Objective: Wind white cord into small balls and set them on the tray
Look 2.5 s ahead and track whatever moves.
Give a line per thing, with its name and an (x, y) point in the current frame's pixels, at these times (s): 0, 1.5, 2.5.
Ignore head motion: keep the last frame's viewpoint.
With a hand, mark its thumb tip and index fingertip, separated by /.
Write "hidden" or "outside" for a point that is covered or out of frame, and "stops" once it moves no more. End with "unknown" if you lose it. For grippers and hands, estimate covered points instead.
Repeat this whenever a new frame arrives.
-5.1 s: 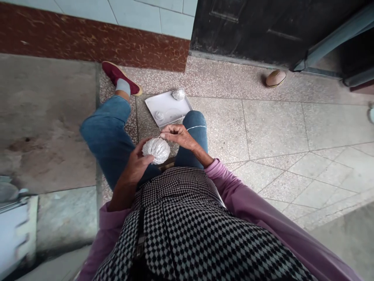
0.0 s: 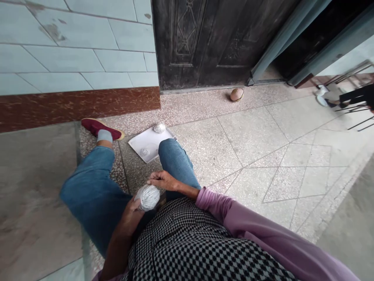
right hand: (135, 183)/(150, 184) (145, 209)/(152, 208) (133, 197)/(150, 189)

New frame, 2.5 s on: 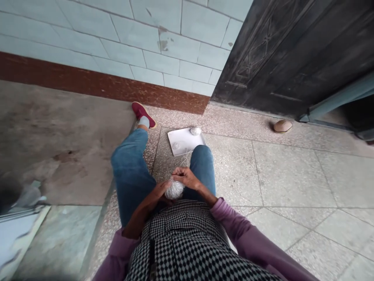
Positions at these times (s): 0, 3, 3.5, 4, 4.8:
large white cord ball: (174, 188) (7, 202) (78, 168) (125, 145) (172, 166)
left hand: (176, 181)/(177, 188) outside/(7, 193) unknown
right hand: (162, 177)/(174, 178) (200, 150)/(205, 152) (280, 138)/(280, 141) (280, 167)/(277, 170) (171, 174)/(172, 179)

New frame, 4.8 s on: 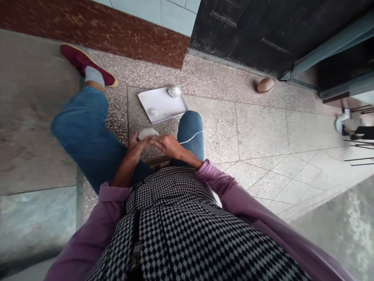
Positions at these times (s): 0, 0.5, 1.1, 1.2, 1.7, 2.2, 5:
large white cord ball: (148, 135) (154, 140) (145, 135) (148, 135) (156, 143) (149, 135) (154, 147)
left hand: (153, 134)/(147, 134) (150, 136)/(154, 136) (147, 136)/(141, 132) (151, 137)/(144, 131) (151, 143)/(156, 137) (152, 138)/(148, 132) (153, 139)/(151, 144)
right hand: (150, 144)/(152, 149) (153, 130)/(163, 138) (151, 151)/(156, 156) (150, 145)/(154, 150) (156, 133)/(164, 138) (149, 150)/(160, 153) (139, 135)/(157, 140)

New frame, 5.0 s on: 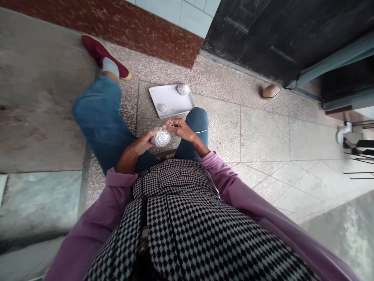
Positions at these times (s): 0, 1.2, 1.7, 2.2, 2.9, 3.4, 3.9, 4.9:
large white cord ball: (162, 138) (112, 126) (78, 127) (34, 130) (137, 124) (144, 127) (150, 129) (163, 134)
small white cord ball: (162, 108) (171, 110) (189, 100) stops
left hand: (162, 130)/(159, 135) (87, 118)/(122, 109) unknown
right hand: (150, 124)/(166, 131) (189, 115)/(204, 120) (233, 83)/(244, 97) (222, 98)/(223, 100) (161, 127)/(165, 134) (150, 145)/(159, 149) (157, 126)/(168, 133) (160, 122)/(170, 131)

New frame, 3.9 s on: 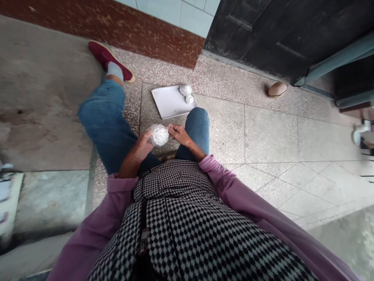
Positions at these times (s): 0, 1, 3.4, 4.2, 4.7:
large white cord ball: (151, 130) (163, 136) (40, 136) (38, 139) (38, 127)
right hand: (159, 127)/(169, 134) (161, 123)/(171, 133) (234, 107)/(236, 111) (170, 127)/(180, 134) (177, 127)/(186, 130)

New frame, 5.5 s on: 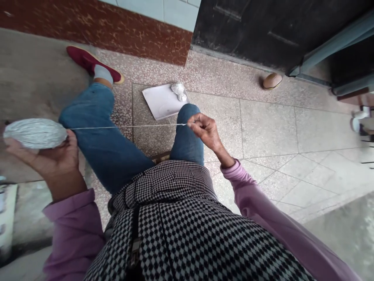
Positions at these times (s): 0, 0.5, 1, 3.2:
large white cord ball: (36, 133) (54, 131) (41, 139) hidden
left hand: (17, 139)/(35, 118) (33, 143)/(49, 125) (23, 146)/(37, 136) unknown
right hand: (180, 123)/(187, 127) (194, 121)/(198, 132) (192, 104)/(193, 98) (217, 128)/(218, 129)

